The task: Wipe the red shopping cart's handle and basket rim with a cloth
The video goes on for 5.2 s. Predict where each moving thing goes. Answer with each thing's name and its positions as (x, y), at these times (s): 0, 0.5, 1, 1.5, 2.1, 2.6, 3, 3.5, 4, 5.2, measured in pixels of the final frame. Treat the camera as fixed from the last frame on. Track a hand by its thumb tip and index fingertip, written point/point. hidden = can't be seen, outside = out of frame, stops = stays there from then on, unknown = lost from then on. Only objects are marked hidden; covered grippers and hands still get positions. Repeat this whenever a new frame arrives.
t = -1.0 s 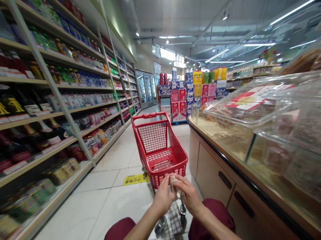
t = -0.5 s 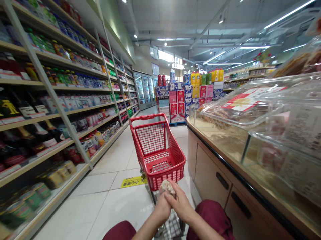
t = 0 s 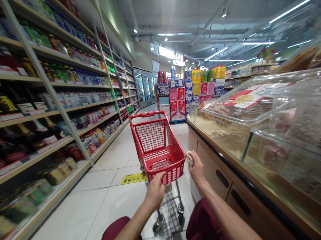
small whitish cloth: (190, 159) (182, 170) (175, 185) (158, 172) (173, 176) (184, 182) (185, 182) (183, 164) (159, 180) (177, 165)
left hand: (161, 189)/(167, 175) (150, 185)/(156, 170) (149, 184)/(156, 170) (151, 183)/(155, 171) (149, 188)/(154, 172) (147, 188)/(154, 172) (147, 188)/(154, 172) (148, 187)/(154, 172) (149, 188)/(155, 172) (146, 193)/(154, 172)
right hand: (188, 167)/(185, 158) (186, 177)/(178, 171) (178, 182)/(170, 177) (162, 187)/(154, 183) (178, 184)/(169, 181) (190, 181)/(181, 176) (192, 183)/(182, 174) (189, 176)/(182, 165) (166, 189)/(157, 186) (179, 174)/(173, 168)

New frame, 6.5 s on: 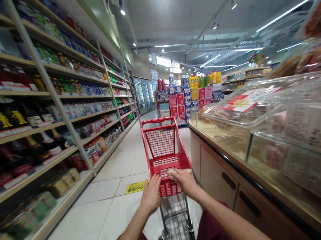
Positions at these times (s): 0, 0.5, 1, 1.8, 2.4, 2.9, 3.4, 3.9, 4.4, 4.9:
red shopping cart: (165, 159) (165, 158) (165, 158) (165, 158) (165, 158) (166, 157) (165, 155) (160, 154) (157, 155) (157, 156)
small whitish cloth: (173, 174) (177, 165) (188, 162) (187, 164) (172, 172) (180, 167) (189, 162) (187, 163) (192, 162) (178, 158)
left hand: (154, 195)/(160, 177) (158, 196)/(163, 176) (158, 195)/(164, 175) (158, 196)/(163, 175) (161, 195)/(164, 176) (162, 181)/(164, 174) (177, 173)/(174, 177) (166, 163)/(165, 157) (157, 158)/(157, 156) (162, 157)/(162, 158)
right hand: (176, 177)/(170, 173) (180, 171)/(174, 166) (190, 169)/(183, 165) (188, 172)/(181, 166) (179, 179)/(172, 173) (187, 175)/(179, 166) (193, 167)/(186, 161) (192, 166)/(186, 162) (197, 168)/(194, 168) (186, 165)/(178, 158)

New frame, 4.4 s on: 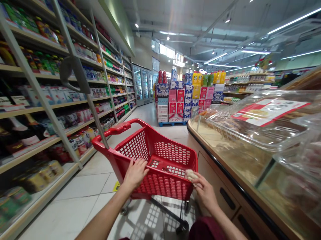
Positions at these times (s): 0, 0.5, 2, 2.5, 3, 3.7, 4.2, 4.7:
small whitish cloth: (191, 175) (175, 169) (178, 166) (165, 162) (149, 163) (158, 163) (192, 160) (190, 161)
left hand: (151, 167)/(151, 163) (157, 166)/(156, 167) (137, 170)/(139, 162) (134, 173)/(138, 160) (118, 171)/(121, 158) (103, 175)/(107, 158) (134, 176)/(138, 161) (151, 176)/(153, 163)
right hand: (196, 183)/(192, 183) (184, 177)/(175, 168) (179, 171)/(177, 168) (174, 171)/(166, 163) (157, 173)/(148, 163) (157, 169)/(150, 161) (191, 169)/(185, 160) (196, 172)/(190, 162)

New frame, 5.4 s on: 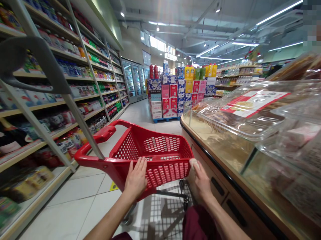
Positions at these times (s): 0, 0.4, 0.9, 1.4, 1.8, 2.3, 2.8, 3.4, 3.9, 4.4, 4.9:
red shopping cart: (142, 163) (142, 163) (141, 164) (141, 163) (140, 164) (140, 167) (140, 167) (140, 169) (140, 168) stops
small whitish cloth: (193, 163) (180, 163) (167, 172) (152, 174) (138, 169) (125, 191) (97, 171) (85, 152) (78, 153) (77, 139) (73, 136)
left hand: (145, 176)/(146, 161) (142, 176)/(143, 160) (131, 178)/(133, 162) (122, 181)/(126, 163) (113, 181)/(118, 162) (82, 180)/(87, 160) (77, 185)/(87, 162) (78, 190)/(87, 165) (82, 188)/(91, 164) (80, 190)/(91, 164) (79, 190)/(91, 164)
right hand: (196, 175)/(191, 166) (186, 177)/(179, 167) (173, 179)/(165, 175) (157, 183)/(150, 179) (144, 186)/(136, 182) (122, 191)/(116, 189) (101, 186)/(93, 182) (78, 160)/(68, 156) (79, 156)/(66, 153) (84, 150)/(70, 146) (89, 155)/(75, 150)

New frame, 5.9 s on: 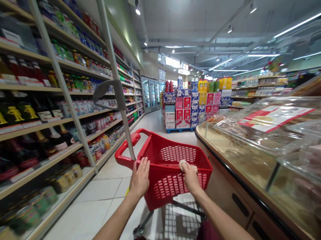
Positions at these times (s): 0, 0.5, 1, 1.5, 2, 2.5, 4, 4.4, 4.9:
small whitish cloth: (183, 165) (191, 161) (199, 165) (208, 169) (204, 182) (184, 178) (141, 171) (153, 164) (176, 180)
left hand: (145, 179)/(149, 163) (151, 177)/(154, 162) (150, 178)/(152, 162) (151, 179)/(152, 162) (152, 179)/(153, 162) (152, 179)/(153, 163) (126, 174)/(128, 159) (125, 177)/(128, 161) (147, 178)/(150, 163)
right hand: (185, 173)/(177, 167) (200, 168)/(195, 159) (203, 171)/(198, 162) (208, 172)/(203, 163) (207, 187)/(199, 180) (188, 186)/(181, 181) (144, 188)/(138, 185) (154, 183)/(147, 180) (179, 186)/(172, 182)

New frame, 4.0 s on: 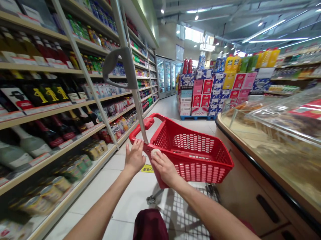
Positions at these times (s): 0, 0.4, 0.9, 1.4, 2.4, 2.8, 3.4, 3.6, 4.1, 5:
small whitish cloth: (155, 154) (167, 149) (191, 168) (208, 169) (230, 163) (227, 160) (228, 161) (208, 158) (218, 160) (207, 154)
left hand: (141, 155)/(143, 142) (140, 158)/(143, 143) (161, 162)/(165, 148) (165, 164)/(167, 150) (165, 164)/(167, 150) (164, 164)/(166, 150) (166, 165)/(167, 151) (167, 166)/(168, 151) (167, 166)/(169, 151) (170, 166)/(170, 150)
right hand: (158, 170)/(152, 167) (168, 168)/(162, 164) (194, 175)/(187, 169) (211, 179)/(203, 173) (230, 170)/(223, 160) (231, 164)/(226, 155) (226, 167)/(218, 158) (222, 169)/(213, 159) (226, 171)/(219, 159) (209, 163)/(202, 152)

